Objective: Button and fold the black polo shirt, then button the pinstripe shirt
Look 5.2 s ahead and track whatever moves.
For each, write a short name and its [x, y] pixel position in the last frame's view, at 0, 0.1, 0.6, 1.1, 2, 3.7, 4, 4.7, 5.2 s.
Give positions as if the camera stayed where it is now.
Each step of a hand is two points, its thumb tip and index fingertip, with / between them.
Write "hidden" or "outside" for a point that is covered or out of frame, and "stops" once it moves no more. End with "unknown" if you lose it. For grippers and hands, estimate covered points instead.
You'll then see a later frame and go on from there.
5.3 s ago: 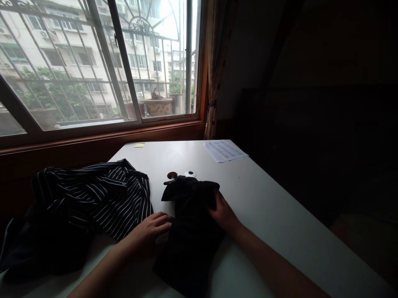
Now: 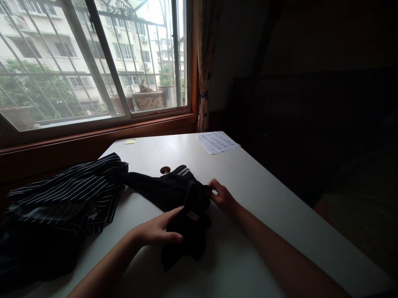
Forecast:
black polo shirt: [185, 209] [186, 211] [199, 208] [204, 214] [208, 218] [186, 235] [184, 233] [182, 219] [183, 221]
left hand: [182, 240]/[194, 210] [184, 245]/[196, 212] [184, 248]/[196, 215] [199, 243]/[208, 231] [101, 129]/[109, 129] [159, 231]/[166, 233] [171, 193]/[176, 192] [174, 191]/[180, 184] [177, 196]/[180, 197]
right hand: [206, 191]/[209, 192] [208, 188]/[212, 190] [231, 172]/[236, 174] [212, 196]/[207, 188] [257, 116]/[257, 123] [213, 225]/[211, 226] [185, 189]/[178, 184] [192, 186]/[186, 183] [200, 181]/[193, 182]

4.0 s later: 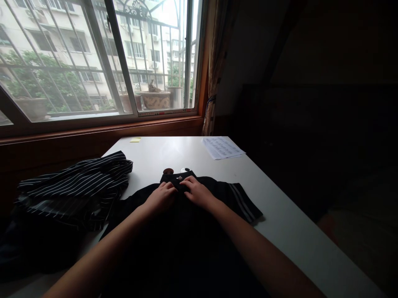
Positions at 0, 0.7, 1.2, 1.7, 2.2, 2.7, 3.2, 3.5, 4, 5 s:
black polo shirt: [183, 238] [183, 224] [183, 226] [184, 228] [184, 229] [182, 232] stops
left hand: [174, 196]/[179, 195] [176, 194]/[183, 188] [179, 200]/[182, 201] [183, 218]/[185, 214] [183, 215]/[181, 212] [183, 215]/[181, 213] [183, 215]/[181, 214] [184, 215]/[183, 214] [182, 212]/[182, 211] [185, 211]/[185, 212]
right hand: [187, 193]/[181, 188] [195, 191]/[189, 188] [202, 186]/[195, 187] [204, 186]/[196, 190] [205, 182]/[196, 187] [191, 189]/[189, 194] [185, 217]/[190, 216] [191, 217]/[191, 216] [192, 212]/[193, 213] [191, 213]/[190, 213]

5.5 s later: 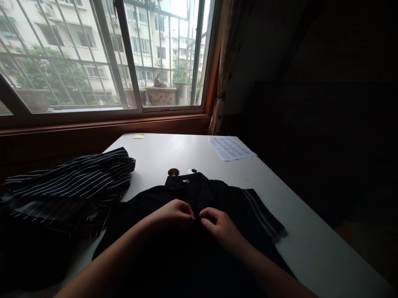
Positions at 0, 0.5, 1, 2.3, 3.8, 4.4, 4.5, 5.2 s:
black polo shirt: [192, 242] [192, 239] [193, 236] [192, 237] [193, 243] [192, 237] [192, 236] [192, 232]
right hand: [203, 220]/[199, 221] [199, 220]/[198, 222] [199, 222]/[199, 224] [196, 225]/[201, 223] [202, 217]/[199, 221] [201, 219]/[198, 219] stops

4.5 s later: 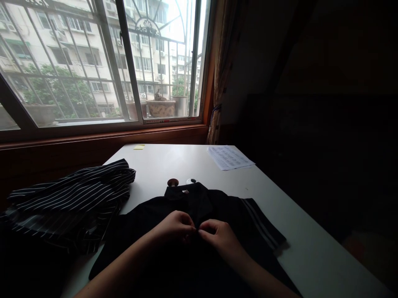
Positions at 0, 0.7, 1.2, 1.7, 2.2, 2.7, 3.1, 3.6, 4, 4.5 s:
black polo shirt: [192, 248] [192, 244] [192, 244] [192, 244] [192, 241] [192, 239] [193, 238] [193, 236] [194, 234] [193, 231]

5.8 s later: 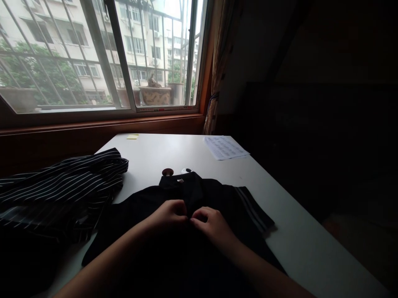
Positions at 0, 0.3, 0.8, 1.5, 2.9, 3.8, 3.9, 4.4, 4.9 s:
black polo shirt: [185, 241] [185, 244] [185, 246] [186, 247] stops

